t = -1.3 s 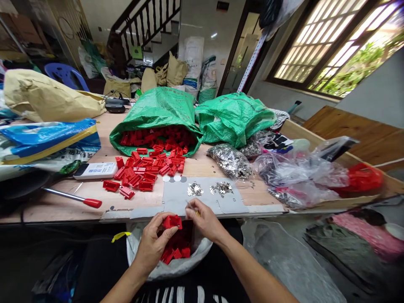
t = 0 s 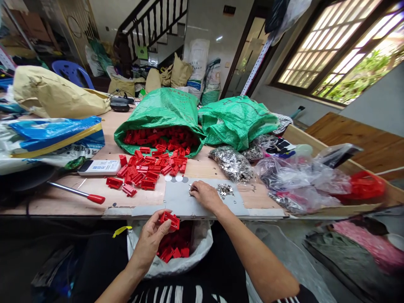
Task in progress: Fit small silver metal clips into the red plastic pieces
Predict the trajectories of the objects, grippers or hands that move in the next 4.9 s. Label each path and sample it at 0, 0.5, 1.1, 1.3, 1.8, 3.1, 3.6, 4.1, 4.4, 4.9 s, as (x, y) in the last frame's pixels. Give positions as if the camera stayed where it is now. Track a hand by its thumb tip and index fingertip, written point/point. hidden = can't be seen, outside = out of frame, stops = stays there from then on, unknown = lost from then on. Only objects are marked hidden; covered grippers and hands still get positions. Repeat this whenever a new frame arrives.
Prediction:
red plastic piece: (169, 221) (170, 221) (169, 208) (169, 207) (170, 204) (173, 203) stops
small yellow-handled pick tool: hidden hidden hidden (190, 198) (184, 210) (191, 206) (188, 209) (184, 209) (187, 208) hidden
small silver metal clip: hidden hidden (191, 195) (183, 203) (176, 210) hidden hidden hidden hidden hidden
left hand: (170, 219)/(172, 212) (172, 218)/(173, 211) (169, 207)/(168, 193) (169, 206)/(169, 192) (169, 203)/(170, 191) (177, 210)/(179, 197) (178, 210)/(181, 197) (177, 209)/(181, 198) (177, 211)/(180, 201) (175, 212)/(183, 200)
right hand: (193, 192)/(192, 192) (195, 190)/(194, 190) (194, 194)/(191, 194) (184, 202)/(183, 204) (178, 212)/(176, 215) (188, 209)/(184, 206) (187, 210)/(181, 209) (185, 210)/(180, 211) stops

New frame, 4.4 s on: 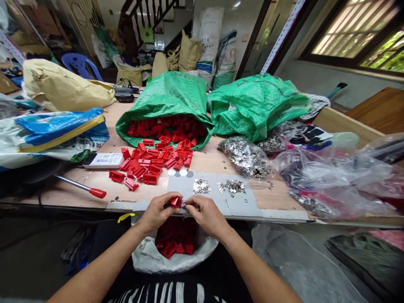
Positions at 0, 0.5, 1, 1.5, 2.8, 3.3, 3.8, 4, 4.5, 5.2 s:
red plastic piece: (176, 202) (177, 202) (174, 204) (162, 208) (170, 213) (173, 217) (162, 225) hidden hidden hidden
red plastic piece: hidden hidden hidden hidden hidden hidden hidden hidden (150, 177) (153, 187)
small yellow-handled pick tool: (190, 206) hidden hidden hidden hidden hidden hidden (166, 199) hidden hidden
left hand: (179, 208)/(183, 198) (177, 209)/(185, 197) (177, 210)/(181, 201) (160, 200)/(163, 200) (165, 206)/(162, 215) (167, 207)/(170, 214) (171, 228)/(170, 219) (173, 230)/(171, 222) (166, 225)/(166, 222) (159, 215)/(159, 214)
right hand: (188, 207)/(185, 208) (186, 208)/(184, 210) (187, 208)/(181, 206) (173, 214)/(165, 200) (173, 217)/(172, 210) unknown

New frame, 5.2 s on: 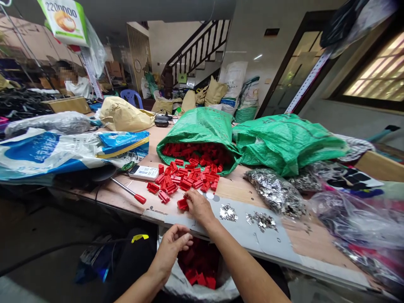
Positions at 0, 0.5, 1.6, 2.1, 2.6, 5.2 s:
red plastic piece: (183, 205) (201, 258) (204, 233) (205, 232) (206, 237) (214, 252)
small yellow-handled pick tool: hidden (213, 232) (254, 220) hidden hidden (225, 246)
left hand: (192, 233)/(190, 232) (202, 245)/(202, 237) (202, 234)/(202, 221) (209, 240)/(206, 224) (210, 243)/(209, 226) (217, 264)/(215, 245)
right hand: (189, 199)/(184, 197) (212, 237)/(207, 230) (247, 218)/(246, 219) (219, 236)/(215, 236) (217, 236)/(212, 237) (226, 259)/(218, 251)

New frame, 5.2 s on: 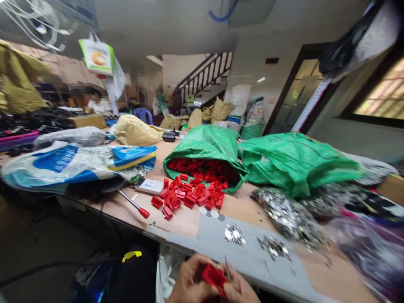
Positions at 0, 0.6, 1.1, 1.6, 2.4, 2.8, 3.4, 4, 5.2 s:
red plastic piece: (215, 278) (202, 257) (201, 250) (202, 243) (210, 244) (212, 251) (206, 243) (205, 245) (208, 252)
small yellow-handled pick tool: (227, 271) hidden hidden hidden (228, 256) (229, 251) (227, 251) (220, 260) hidden
left hand: (218, 292)/(216, 269) (203, 260)/(201, 241) (202, 250)/(198, 230) (202, 242)/(199, 224) (210, 243)/(210, 227) (214, 252)/(213, 233) (210, 253)/(212, 240) (207, 254)/(213, 240) (208, 248)/(206, 249)
right hand: (227, 287)/(220, 277) (238, 234)/(234, 234) (230, 226)/(227, 224) (236, 229)/(233, 228) (218, 255)/(216, 259) (221, 259)/(226, 261) (225, 254)/(219, 247) (220, 260)/(213, 256) (225, 268)/(216, 248)

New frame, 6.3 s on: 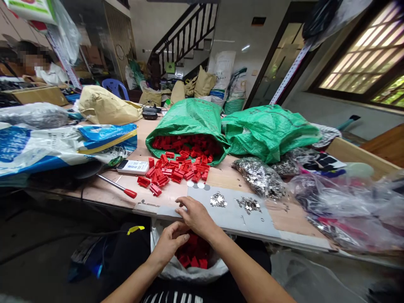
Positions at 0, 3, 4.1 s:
red plastic piece: hidden (178, 196) (201, 229)
left hand: (192, 236)/(192, 230) (176, 204)/(181, 194) (199, 225)/(198, 219)

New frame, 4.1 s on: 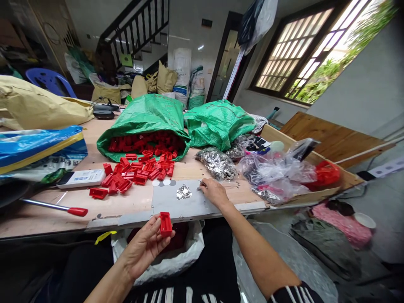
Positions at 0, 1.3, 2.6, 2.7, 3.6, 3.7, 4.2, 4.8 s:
red plastic piece: (165, 224) (168, 233) (168, 233) (168, 232) (170, 233) (170, 233) (172, 229) (159, 217)
small yellow-handled pick tool: hidden (178, 219) (183, 215) (183, 215) (184, 214) (184, 214) (185, 213) (189, 198)
left hand: (163, 221)/(163, 215) (166, 225)/(168, 221) (167, 224)/(168, 221) (167, 223)/(168, 220) (168, 224)/(169, 221) (169, 224)/(170, 221) (170, 218)/(175, 216) (165, 222)/(162, 211)
right hand: (202, 187)/(201, 187) (178, 221)/(171, 223) (175, 222)/(178, 223) (175, 222)/(178, 224) (174, 222)/(179, 222) (174, 224)/(179, 222) (175, 224)/(182, 220) (186, 203)/(185, 201)

